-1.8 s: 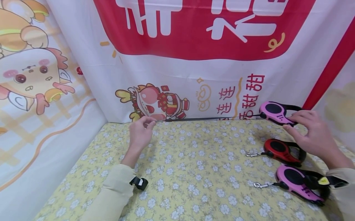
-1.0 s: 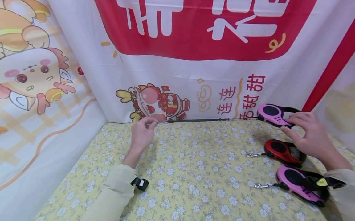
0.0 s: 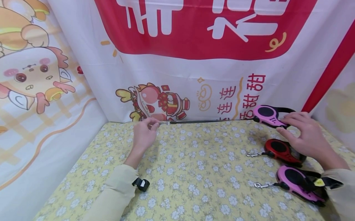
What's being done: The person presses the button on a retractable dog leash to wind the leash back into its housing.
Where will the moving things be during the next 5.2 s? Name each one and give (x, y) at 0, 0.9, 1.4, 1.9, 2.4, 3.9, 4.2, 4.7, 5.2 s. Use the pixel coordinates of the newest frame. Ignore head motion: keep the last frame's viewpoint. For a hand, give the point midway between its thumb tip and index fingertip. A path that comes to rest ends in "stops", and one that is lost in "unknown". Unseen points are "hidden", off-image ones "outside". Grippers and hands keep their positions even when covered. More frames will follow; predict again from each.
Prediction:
pink retractable dog leash: (272, 117) (269, 118) (267, 118) (265, 118) (263, 119) (259, 120) (258, 120) stops
left hand: (157, 123) (159, 124) (160, 124) (162, 124) (164, 125) (167, 128) (167, 128) (169, 128) (172, 128)
right hand: (275, 126) (272, 127) (270, 127) (268, 128) (266, 128) (263, 129) (262, 130) stops

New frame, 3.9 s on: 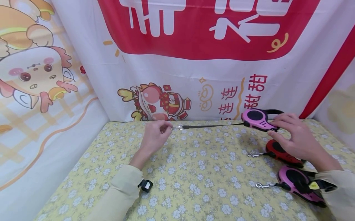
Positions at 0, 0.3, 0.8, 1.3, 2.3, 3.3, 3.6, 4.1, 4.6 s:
pink retractable dog leash: (261, 120) (260, 121) (259, 121) (257, 122) (256, 122) (255, 123) (253, 124) stops
left hand: (169, 127) (169, 127) (170, 127) (173, 128) (175, 130) (176, 130) stops
right hand: (264, 130) (264, 130) (263, 131) (262, 131) (260, 132) (259, 134) (257, 134) stops

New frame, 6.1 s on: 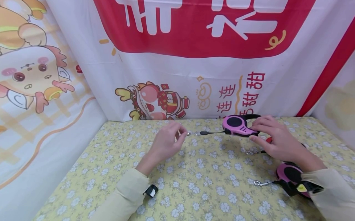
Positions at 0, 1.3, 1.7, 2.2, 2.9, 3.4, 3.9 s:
pink retractable dog leash: (240, 126) (236, 128) (234, 128) (232, 129) (232, 129) (236, 126) (260, 116)
left hand: (183, 134) (188, 136) (189, 136) (191, 137) (192, 137) (194, 135) (207, 128)
right hand: (246, 135) (241, 137) (239, 137) (237, 138) (237, 138) (242, 135) (263, 126)

